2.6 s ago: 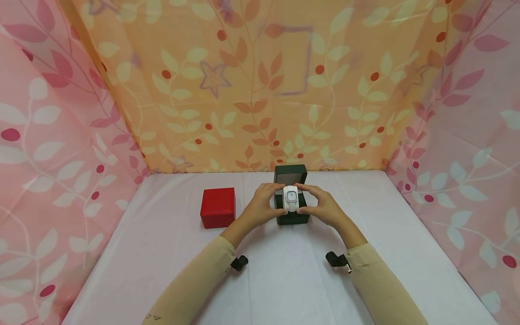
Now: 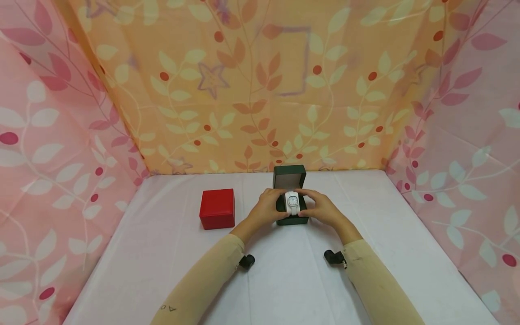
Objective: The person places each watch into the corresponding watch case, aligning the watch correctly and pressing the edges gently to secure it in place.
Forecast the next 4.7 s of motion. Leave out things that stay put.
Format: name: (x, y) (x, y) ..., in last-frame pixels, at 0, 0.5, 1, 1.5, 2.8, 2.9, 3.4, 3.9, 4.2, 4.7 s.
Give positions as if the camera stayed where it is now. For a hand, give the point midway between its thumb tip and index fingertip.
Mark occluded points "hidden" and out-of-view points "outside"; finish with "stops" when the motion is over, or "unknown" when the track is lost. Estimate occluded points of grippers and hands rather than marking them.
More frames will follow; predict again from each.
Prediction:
left hand: (287, 203) (287, 204) (287, 205) (287, 205) (287, 206) (287, 206) (287, 208) (287, 208) (283, 206) (277, 201)

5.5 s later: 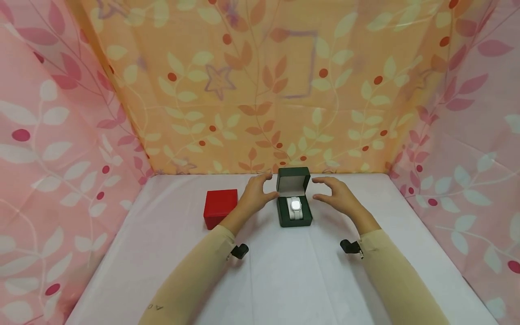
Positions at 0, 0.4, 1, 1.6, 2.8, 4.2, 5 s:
right hand: (313, 190) (312, 178) (307, 172) (307, 174) (308, 180) (309, 187) (308, 192)

